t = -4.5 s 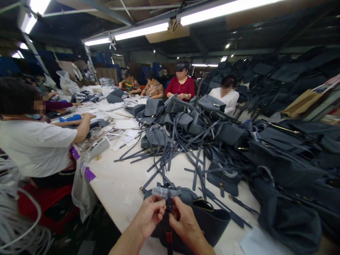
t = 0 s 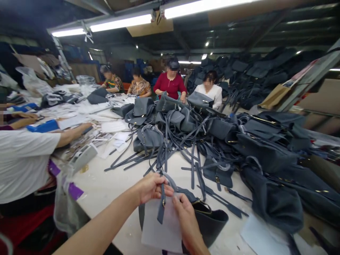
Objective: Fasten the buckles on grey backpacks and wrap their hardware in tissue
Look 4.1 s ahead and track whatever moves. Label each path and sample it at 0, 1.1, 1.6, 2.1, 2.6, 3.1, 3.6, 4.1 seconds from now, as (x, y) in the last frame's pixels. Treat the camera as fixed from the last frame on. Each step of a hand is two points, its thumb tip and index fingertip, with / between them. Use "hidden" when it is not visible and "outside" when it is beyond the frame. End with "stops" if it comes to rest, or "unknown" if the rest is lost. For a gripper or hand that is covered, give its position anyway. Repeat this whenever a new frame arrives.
grey backpack with gold buckle: (189, 218) (183, 220) (180, 223) (182, 223) (185, 223) (188, 237) (184, 228) (177, 233)
white tissue sheet: (162, 225) (160, 230) (159, 232) (162, 232) (163, 236) (175, 221) (181, 210) (176, 211)
left hand: (168, 179)/(167, 184) (147, 209)/(155, 225) (154, 209)/(157, 220) (157, 225)/(157, 218) (164, 213)/(159, 217) (168, 205)/(166, 210) (173, 198)/(171, 203) (165, 196)/(165, 199)
right hand: (173, 195)/(172, 200) (161, 206)/(166, 199) (162, 208)/(163, 203) (158, 210)/(161, 200) (159, 210)/(162, 201) (188, 198)/(174, 194) (177, 217)/(179, 205) unknown

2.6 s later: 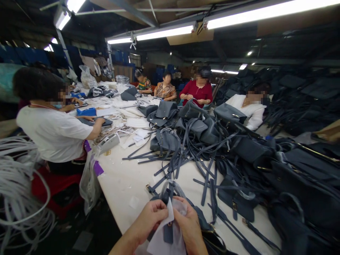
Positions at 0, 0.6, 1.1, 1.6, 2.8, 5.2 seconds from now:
grey backpack with gold buckle: (191, 230) (192, 245) (190, 235) (181, 236) (184, 228) hidden
white tissue sheet: (167, 232) (181, 224) (189, 216) (184, 215) (168, 227) hidden
left hand: (172, 212)/(166, 214) (177, 206)/(174, 211) (183, 201)/(180, 206) (176, 197)/(174, 200) (169, 211)/(168, 214) unknown
right hand: (168, 207)/(171, 201) (199, 207)/(184, 199) (184, 221)/(187, 212) unknown

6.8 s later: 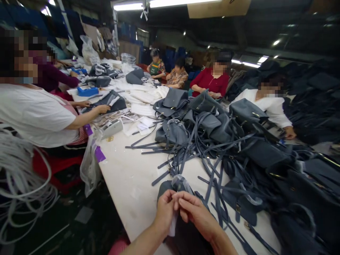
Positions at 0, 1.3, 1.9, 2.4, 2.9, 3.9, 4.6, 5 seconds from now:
grey backpack with gold buckle: (183, 212) (198, 225) (202, 226) (204, 228) (203, 228) (206, 229) (208, 230) (208, 231)
white tissue sheet: (173, 221) (167, 216) (172, 230) (178, 238) (181, 243) (175, 222) (173, 240) (172, 232)
left hand: (182, 196)/(178, 200) (176, 196)/(172, 198) (180, 210)/(177, 206) (169, 222)/(170, 209) (172, 224)/(169, 223) (180, 241)/(180, 222) (180, 216)/(173, 219) (179, 212)/(170, 217)
right hand: (179, 197)/(174, 199) (181, 218)/(177, 211) (182, 211)/(177, 209) (181, 211)/(178, 213) (178, 210)/(179, 215) (178, 216)/(177, 208) (177, 217)/(177, 209) (184, 212)/(182, 211)

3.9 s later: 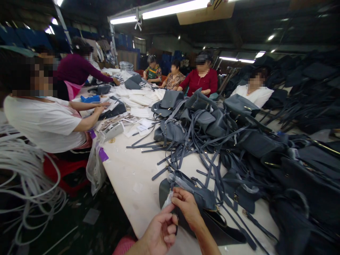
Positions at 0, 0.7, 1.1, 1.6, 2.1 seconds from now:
white tissue sheet: (168, 204) (166, 217) (166, 211) (178, 223) (171, 225)
left hand: (172, 218)/(174, 205) (172, 198)/(167, 202) (171, 195)/(164, 200) (179, 202)/(179, 204) (177, 205)/(174, 211)
right hand: (170, 199)/(170, 193) (170, 199)/(170, 194) (176, 195)/(175, 196) (179, 196)/(168, 191) (173, 213)/(168, 197)

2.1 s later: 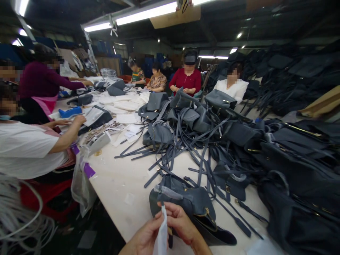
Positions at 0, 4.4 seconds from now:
right hand: (162, 222)/(158, 205) (220, 203)/(213, 199)

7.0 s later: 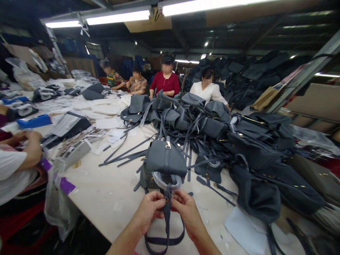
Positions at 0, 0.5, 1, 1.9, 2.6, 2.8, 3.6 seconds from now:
left hand: (168, 202)/(165, 201) (169, 207)/(164, 203) (167, 210)/(166, 202) (171, 211)/(167, 212) (169, 212)/(162, 212) (169, 213)/(163, 213) (165, 220)/(170, 212)
right hand: (167, 197)/(167, 192) (170, 205)/(170, 197) (170, 217)/(168, 198) (171, 208)/(174, 205) (167, 213)/(168, 209) (167, 214)/(168, 208) (170, 218)/(173, 209)

